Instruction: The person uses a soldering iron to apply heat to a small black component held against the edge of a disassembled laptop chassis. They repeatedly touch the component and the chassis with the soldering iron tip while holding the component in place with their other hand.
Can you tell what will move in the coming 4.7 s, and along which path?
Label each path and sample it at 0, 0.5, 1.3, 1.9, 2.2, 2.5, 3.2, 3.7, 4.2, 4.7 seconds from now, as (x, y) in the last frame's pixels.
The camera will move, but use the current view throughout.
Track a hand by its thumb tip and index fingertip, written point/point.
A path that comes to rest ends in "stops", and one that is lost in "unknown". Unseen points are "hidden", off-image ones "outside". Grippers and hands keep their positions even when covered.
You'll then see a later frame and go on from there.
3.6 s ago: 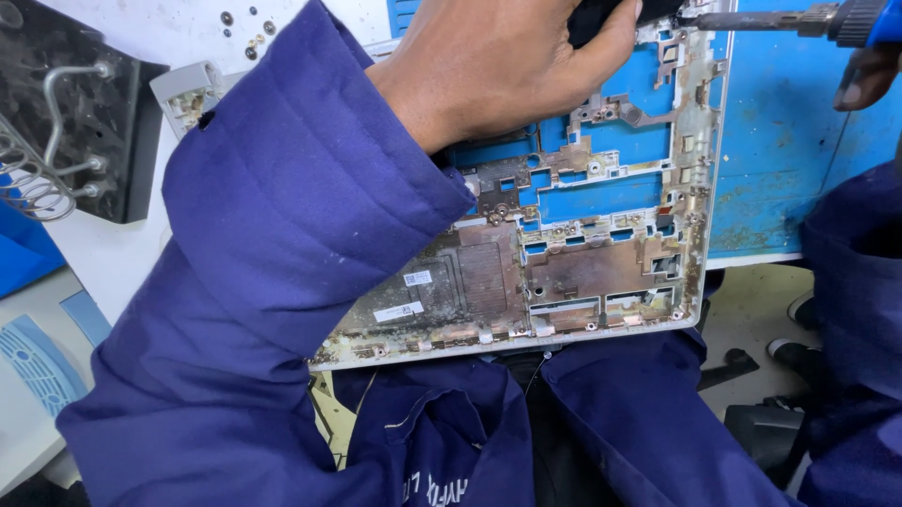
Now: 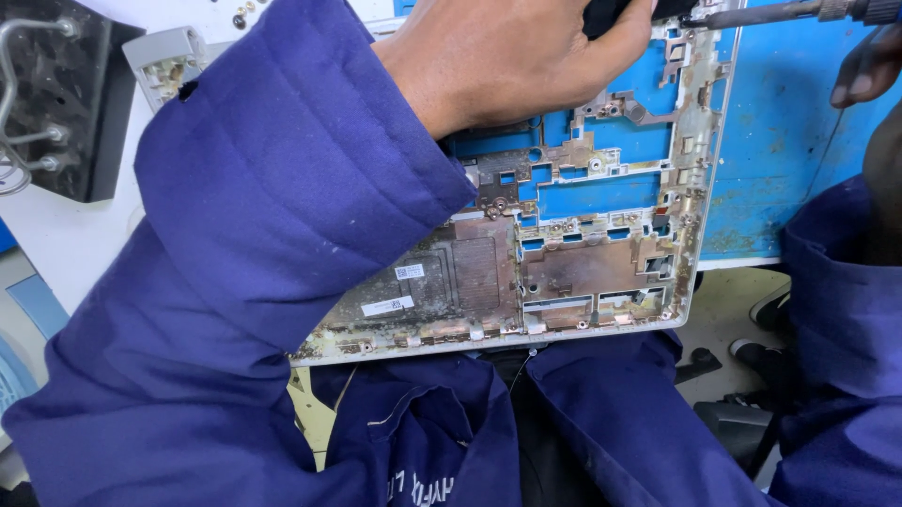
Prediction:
soldering iron with blue handle: hidden hidden (887, 0) outside outside outside (863, 4) (825, 22) (810, 28) (809, 27)
flat black plastic piece: hidden hidden outside (622, 16) (620, 20) (629, 9) outside outside stops

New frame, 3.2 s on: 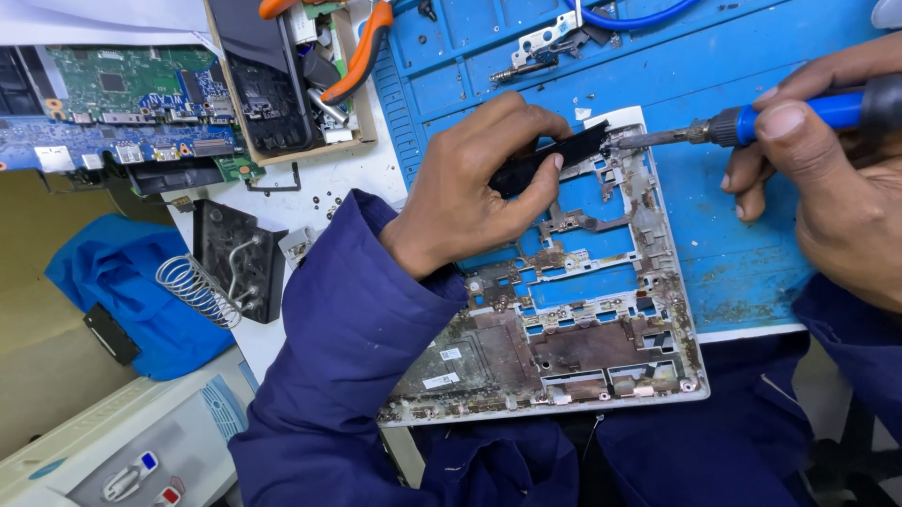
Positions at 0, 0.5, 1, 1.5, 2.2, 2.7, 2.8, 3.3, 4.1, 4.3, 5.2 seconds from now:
soldering iron with blue handle: (768, 121) (758, 128) (760, 126) (757, 127) (765, 127) (769, 128) (766, 127) (771, 122) (770, 128) (806, 124) (789, 129)
left hand: (560, 161)/(571, 130) (563, 158)/(574, 126) (562, 160)/(572, 128) (559, 158)/(570, 130) (557, 159)/(568, 130) (550, 151)/(559, 131) (549, 149)/(558, 130) (546, 146)/(552, 127) (554, 163)/(558, 142) (552, 160)/(558, 138) (546, 151)/(548, 129)
right hand: (766, 127)/(770, 92) (768, 135)/(770, 105) (780, 131)/(776, 98) (781, 124)/(778, 96) (794, 128)/(780, 102) (812, 130)/(794, 98) (814, 134)/(796, 98) (815, 134)/(795, 94) (786, 137)/(801, 95) (845, 151)/(835, 104) (822, 154)/(814, 100)

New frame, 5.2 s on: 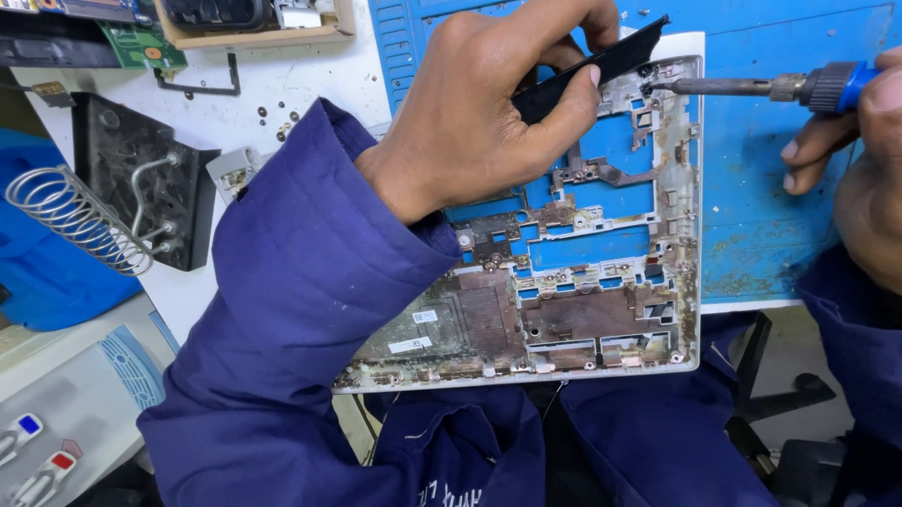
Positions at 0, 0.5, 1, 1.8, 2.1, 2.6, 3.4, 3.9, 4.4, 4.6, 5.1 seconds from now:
right hand: (868, 118)/(868, 55) (869, 125)/(874, 56) (884, 140)/(872, 67) (883, 153)/(879, 78) (889, 170)/(876, 85) (887, 142)/(876, 66) (872, 124)/(875, 58) (875, 120)/(857, 61) (882, 130)/(852, 80) (876, 126)/(863, 71) (880, 112)/(827, 107)

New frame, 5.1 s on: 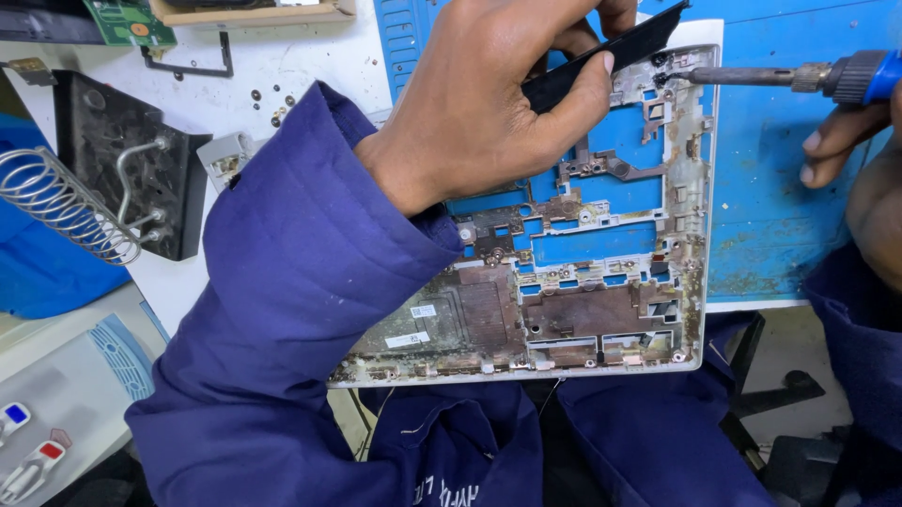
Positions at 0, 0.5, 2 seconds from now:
left hand: (604, 53)/(629, 34) (604, 53)/(623, 39) (602, 59)/(616, 49)
right hand: (892, 107)/(836, 101) (884, 119)/(852, 86) (875, 171)/(834, 137)

